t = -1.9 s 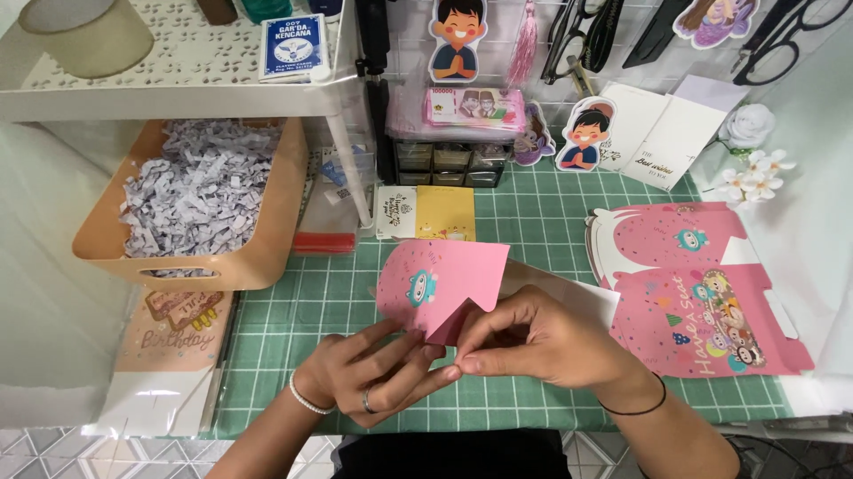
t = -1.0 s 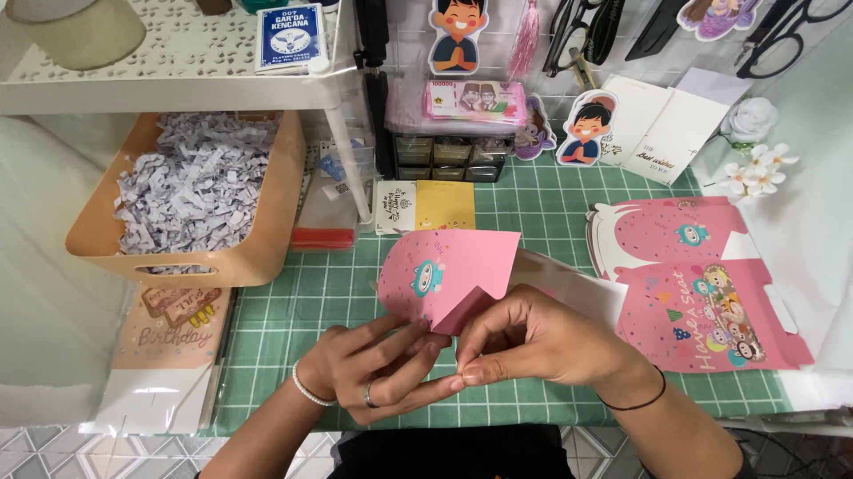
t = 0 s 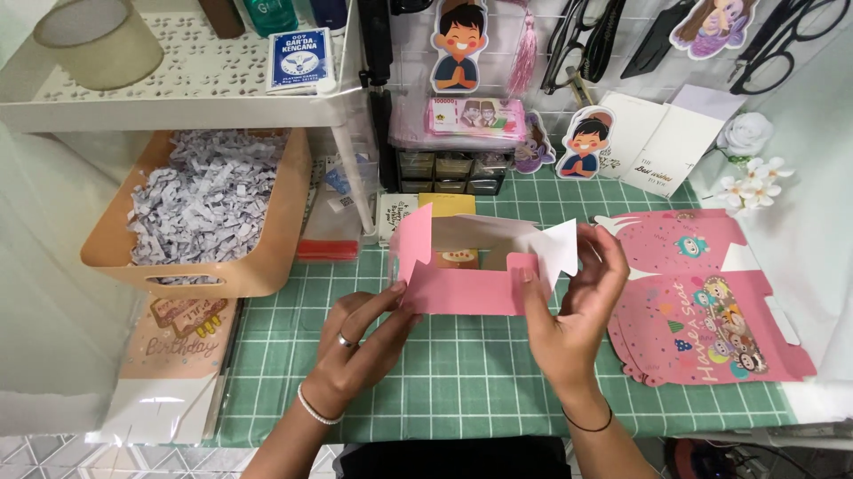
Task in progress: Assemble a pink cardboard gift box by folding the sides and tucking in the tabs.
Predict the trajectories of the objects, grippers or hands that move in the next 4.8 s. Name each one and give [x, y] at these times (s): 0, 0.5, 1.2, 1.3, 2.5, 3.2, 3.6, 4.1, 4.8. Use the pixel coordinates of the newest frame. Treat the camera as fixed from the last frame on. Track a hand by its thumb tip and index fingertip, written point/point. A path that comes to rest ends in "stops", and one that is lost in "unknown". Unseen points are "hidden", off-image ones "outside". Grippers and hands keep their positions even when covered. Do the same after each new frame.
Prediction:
pink cardboard gift box: [477, 266] [469, 263] [467, 283] [464, 282] [474, 282] stops
left hand: [410, 314]/[408, 307] [409, 287]/[408, 245] [398, 278]/[403, 248] [397, 277]/[402, 245] [450, 299]/[428, 255] [429, 276]/[438, 236] [464, 290]/[447, 268] [530, 361]/[455, 263] [516, 359]/[473, 257]
right hand: [529, 269]/[598, 230] [512, 260]/[543, 222] [513, 262]/[503, 212] [503, 259]/[498, 221] [600, 231]/[525, 179] [530, 281]/[537, 224] [523, 270]/[514, 246] [506, 280]/[499, 248] [596, 272]/[523, 261]

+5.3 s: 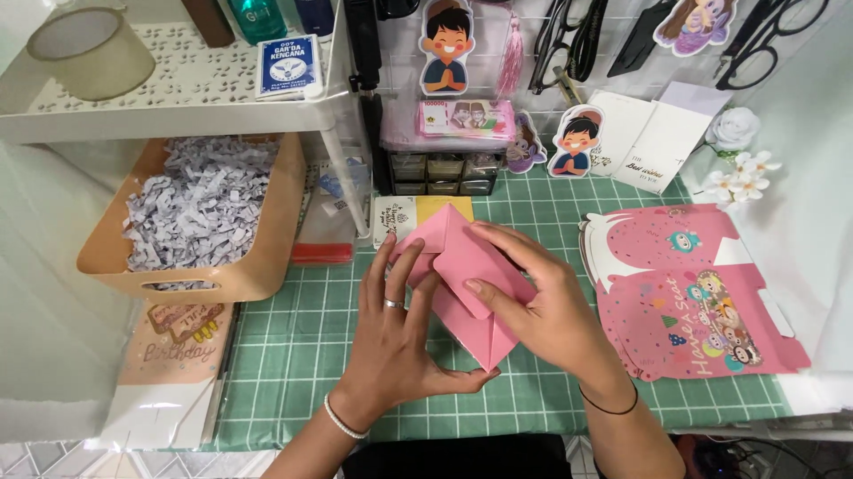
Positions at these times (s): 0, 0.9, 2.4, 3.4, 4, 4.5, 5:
pink cardboard gift box: [462, 285] [450, 283] [456, 286] [493, 297] [489, 287] [473, 316] [468, 300]
left hand: [501, 367]/[440, 272] [496, 362]/[431, 300] [439, 350]/[410, 229] [416, 238]/[452, 254] [401, 256]/[432, 255] [371, 334]/[414, 264] [442, 422]/[402, 302]
right hand: [470, 286]/[471, 228] [459, 300]/[455, 256] [543, 249]/[512, 215] [495, 254]/[472, 220] [523, 325]/[549, 218] [524, 374]/[524, 286] [520, 317]/[536, 283]

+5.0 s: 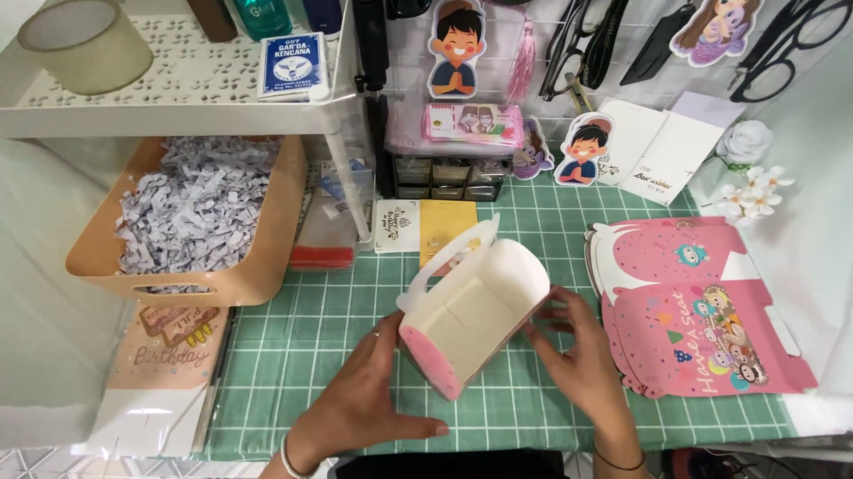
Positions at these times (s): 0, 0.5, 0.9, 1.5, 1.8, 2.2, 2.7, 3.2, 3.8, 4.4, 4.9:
pink cardboard gift box: [473, 309] [489, 325] [488, 328] [488, 345] [475, 335] [466, 308] stops
left hand: [445, 435]/[406, 309] [472, 434]/[426, 374] [408, 344]/[377, 270] [428, 391]/[401, 336] [428, 388]/[389, 326] [434, 380]/[391, 305] [432, 379]/[402, 307] [429, 375]/[408, 310] [413, 367]/[412, 311] [379, 366]/[395, 297] [402, 282]/[412, 255]
right hand: [526, 327]/[543, 292] [600, 315]/[569, 298] [480, 425]/[560, 326] [535, 347]/[556, 301] [498, 372]/[552, 277] [501, 376]/[554, 278] [499, 365]/[519, 300] [509, 365]/[520, 304] [509, 365]/[516, 306] [519, 365]/[521, 304] [570, 389]/[525, 307]

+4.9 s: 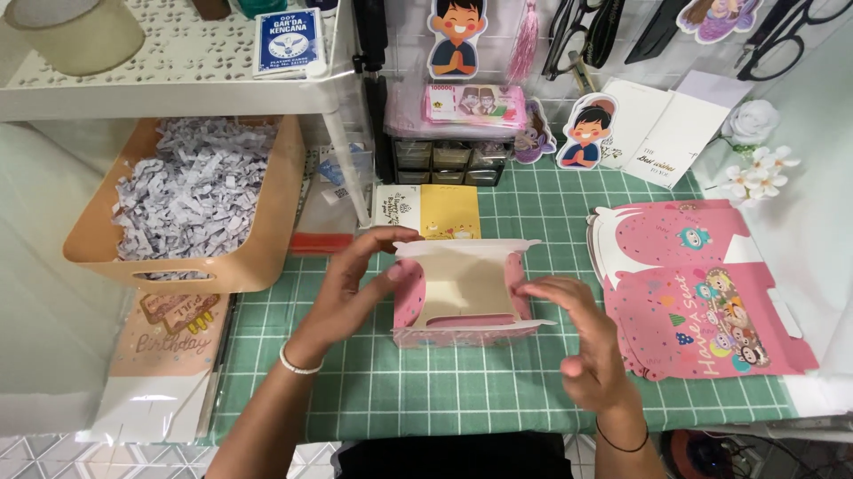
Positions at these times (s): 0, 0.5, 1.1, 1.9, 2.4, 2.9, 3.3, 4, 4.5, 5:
left hand: [403, 265]/[412, 238] [424, 284]/[429, 255] [371, 303]/[424, 268] [418, 297]/[420, 262] [399, 287]/[418, 264] [423, 299]/[424, 283] [423, 295]/[427, 273] [431, 301]/[434, 288] [426, 294]/[433, 284] [440, 302]/[439, 289]
right hand: [573, 370]/[527, 290] [518, 316]/[512, 297] [508, 302]/[524, 283] [488, 320]/[511, 287] [486, 311]/[500, 280] [498, 297]/[527, 254] [492, 293]/[529, 250] [494, 283]/[503, 271] [503, 302]/[520, 308] [458, 323]/[464, 299]

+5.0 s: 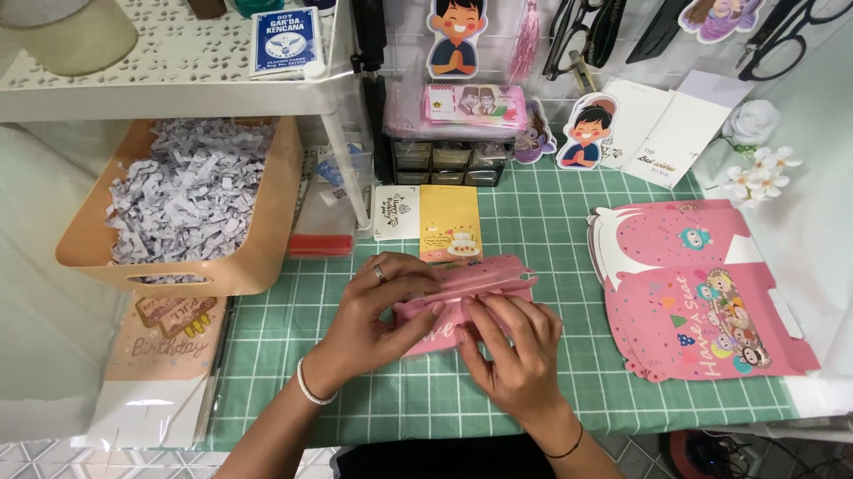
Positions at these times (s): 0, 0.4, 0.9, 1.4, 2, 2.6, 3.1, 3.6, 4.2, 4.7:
left hand: [443, 306]/[441, 292] [437, 299]/[439, 292] [434, 295]/[439, 278] [428, 295]/[438, 278] [429, 300]/[440, 276] [430, 304]/[439, 305] [415, 300]/[421, 289] [415, 305]/[414, 292] [439, 323]/[448, 287] [430, 319]/[437, 281]
right hand: [460, 326]/[467, 302] [462, 325]/[481, 302] [461, 321]/[481, 298] [465, 319]/[478, 296] [501, 302]/[536, 265] [506, 292]/[505, 275] [506, 287]/[506, 280] [512, 282]/[506, 278] [505, 288]/[504, 282] [495, 296]/[503, 277]

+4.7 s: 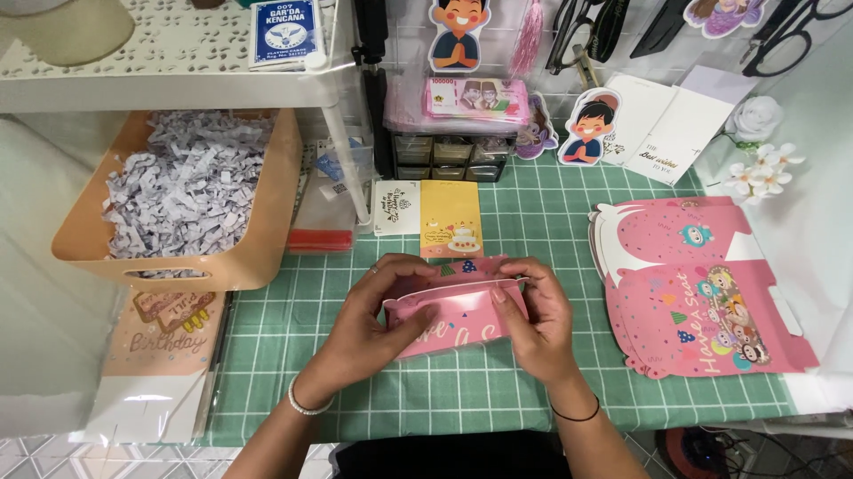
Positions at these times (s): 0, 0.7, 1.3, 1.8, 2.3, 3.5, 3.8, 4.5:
left hand: [430, 315]/[437, 276] [426, 317]/[430, 283] [396, 305]/[401, 290] [397, 297]/[400, 290] [402, 299]/[400, 295] [423, 316]/[410, 295] [428, 313]/[413, 294] [406, 309]/[411, 279]

